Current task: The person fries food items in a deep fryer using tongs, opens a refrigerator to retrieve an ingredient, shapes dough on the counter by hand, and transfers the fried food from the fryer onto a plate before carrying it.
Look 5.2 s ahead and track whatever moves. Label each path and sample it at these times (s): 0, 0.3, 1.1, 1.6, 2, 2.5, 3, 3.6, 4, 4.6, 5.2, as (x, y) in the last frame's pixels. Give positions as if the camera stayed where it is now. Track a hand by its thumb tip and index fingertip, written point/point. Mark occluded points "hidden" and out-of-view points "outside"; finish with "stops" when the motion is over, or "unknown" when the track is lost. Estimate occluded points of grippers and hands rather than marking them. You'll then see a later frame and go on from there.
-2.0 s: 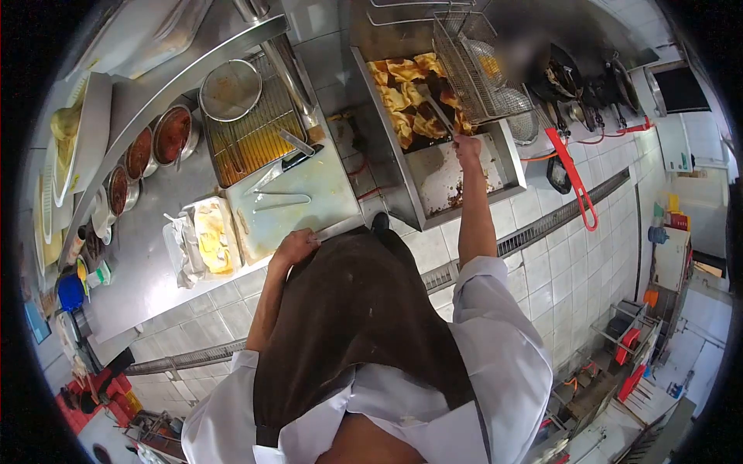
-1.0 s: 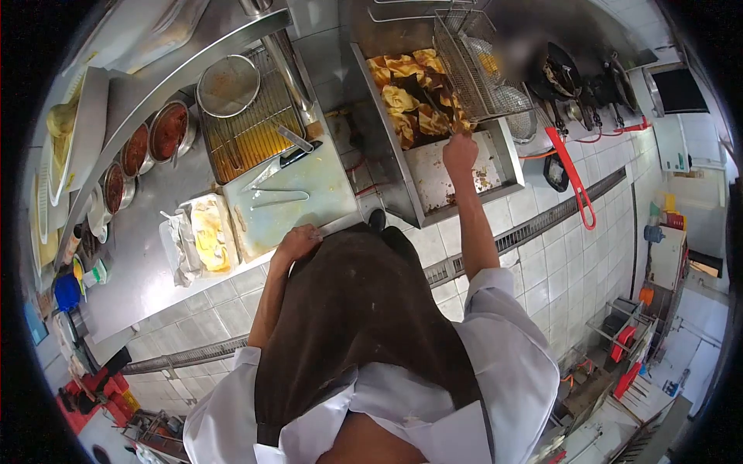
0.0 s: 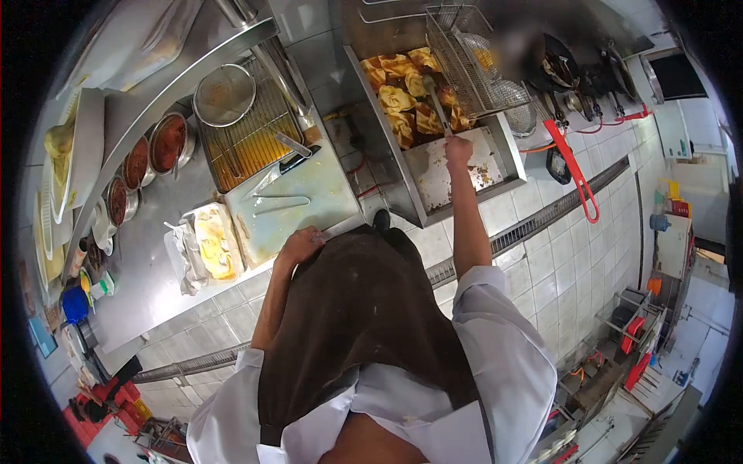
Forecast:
metal tongs: (439, 108) (441, 119) (458, 96) (499, 70) (502, 90) hidden hidden hidden hidden hidden hidden
left hand: (323, 241)/(317, 234) (324, 241)/(318, 232) (337, 246)/(333, 241) (364, 262)/(367, 257) (361, 266)/(363, 262) (507, 279)/(501, 278) (609, 286)/(606, 289) (668, 236)/(667, 237) (663, 191)/(660, 190) (681, 142)/(681, 141) (691, 116)/(692, 112)
right hand: (446, 135)/(446, 139) (447, 145)/(453, 147) (470, 141)/(477, 127) (515, 95)/(523, 93) (498, 124)/(522, 111) (506, 284)/(509, 279) (624, 269)/(622, 267) (581, 317)/(576, 320) (660, 222)/(659, 224) (659, 200)/(657, 201) (692, 139)/(692, 139)

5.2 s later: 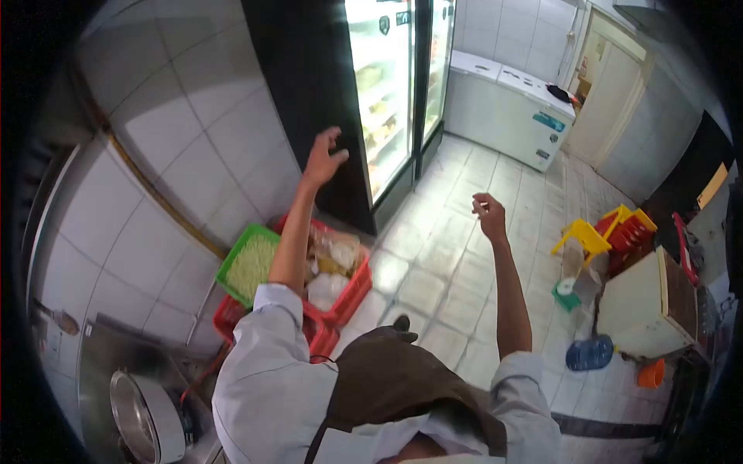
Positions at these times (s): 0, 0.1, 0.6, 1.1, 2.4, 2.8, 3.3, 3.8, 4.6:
black-framed glass refrigerator door: (385, 93) (385, 93) (366, 74) (425, 65) (473, 70) (475, 74) (473, 77) (465, 67) (370, 124)
small plastic bag of dough: hidden hidden hidden hidden hidden hidden hidden (358, 81) (352, 413)
left hand: (345, 154)/(337, 132) (351, 89)/(334, 75) (342, 59)/(329, 61) (371, 75)/(368, 75) (318, 87)/(309, 87) (318, 88)/(309, 87) (321, 86)/(312, 85) (364, 83)/(356, 83) (352, 414)/(342, 417)
right hand: (475, 207)/(475, 203) (475, 192)/(474, 189) (519, 197)/(518, 199) (464, 128)/(461, 130) (508, 137)/(504, 139) (506, 138)/(503, 139) (505, 139)/(501, 141) (489, 140)/(485, 142) (399, 256)/(400, 257)

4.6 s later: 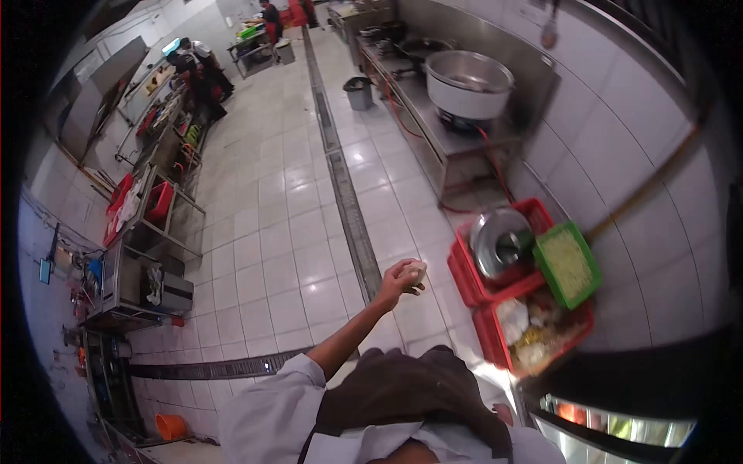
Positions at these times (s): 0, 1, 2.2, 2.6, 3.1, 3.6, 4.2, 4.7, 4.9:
small plastic bag of dough: (414, 271) (289, 151) (290, 61) (289, 58) (310, 33) (345, 7) stops
left hand: (413, 271)/(416, 261) (293, 147)/(294, 149) (291, 58)/(289, 61) (290, 55)/(288, 58) (311, 32)/(310, 33) (345, 7)/(345, 7) stops
right hand: (495, 401)/(494, 402) (372, 134)/(374, 136) (332, 39)/(332, 39) (355, 6)/(355, 6) outside outside outside (355, 12)/(355, 14) (357, 13)/(357, 15)

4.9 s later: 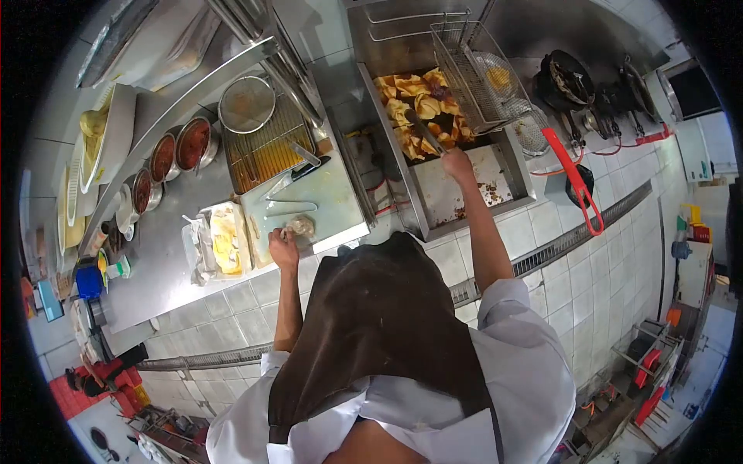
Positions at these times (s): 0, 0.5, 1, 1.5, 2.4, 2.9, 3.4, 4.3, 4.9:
metal tongs: (425, 131) (434, 119) (451, 128) (453, 127) (448, 127) (426, 104) (428, 104) (441, 99) (439, 117)
right hand: (441, 155)/(450, 157) (450, 149)/(455, 142) (464, 155)/(472, 157) (464, 152)/(469, 148) (458, 156)/(465, 147) (437, 125)/(440, 131) (435, 123)/(435, 128) (434, 117)/(433, 120) (436, 149)/(435, 156)

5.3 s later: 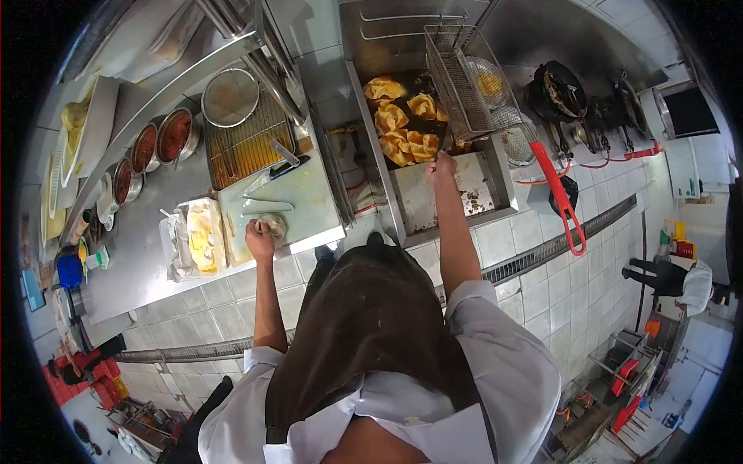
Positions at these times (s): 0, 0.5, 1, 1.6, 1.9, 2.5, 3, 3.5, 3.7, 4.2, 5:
metal tongs: (446, 137) (412, 114) (447, 151) (444, 159) (442, 156) (404, 115) (398, 103) (389, 106) (396, 111) (408, 102) (396, 129)
bunch of large golden fried wontons: (384, 90) (384, 90) (384, 90) (384, 90) (384, 90) (384, 90) (383, 90) (387, 89) (394, 92) (408, 74) (395, 102)
golden fried wonton: (423, 145) (423, 145) (423, 145) (429, 144) (430, 143) (441, 141) stops
right hand: (440, 152)/(438, 154) (418, 147)/(418, 149) (451, 175)/(455, 179) (439, 170)/(436, 168) (434, 175)/(433, 174) (405, 147)/(409, 154) (416, 128)/(422, 137) (399, 123)/(407, 127) (406, 136)/(417, 134) (419, 144)/(436, 138) (408, 173)/(424, 167)

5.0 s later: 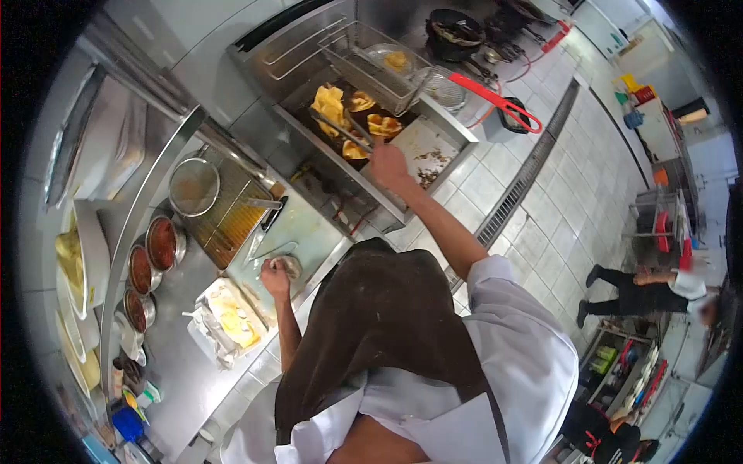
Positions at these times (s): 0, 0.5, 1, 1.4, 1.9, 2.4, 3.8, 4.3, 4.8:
metal tongs: (342, 130) (353, 120) (351, 118) (413, 36) (471, 78) (476, 83) (414, 57) (420, 53) (415, 56)
bunch of large golden fried wontons: (330, 109) (333, 100) (331, 96) (372, 5) (463, 69) (468, 80) (458, 82) stops
left hand: (278, 261)/(273, 261) (279, 260)/(276, 261) (279, 257)/(273, 259) (278, 258)/(273, 261) (275, 258)/(270, 265) (274, 256)/(268, 268) (280, 261)/(277, 272) (275, 263)/(273, 274) (274, 267)/(272, 278)
right hand: (371, 157)/(381, 146) (381, 150)/(387, 142) (380, 152)/(384, 138) (441, 67)/(450, 61) (486, 91)/(492, 91) (488, 100)/(495, 102) (430, 67)/(432, 63) (436, 65)/(439, 62) (433, 69)/(436, 72)

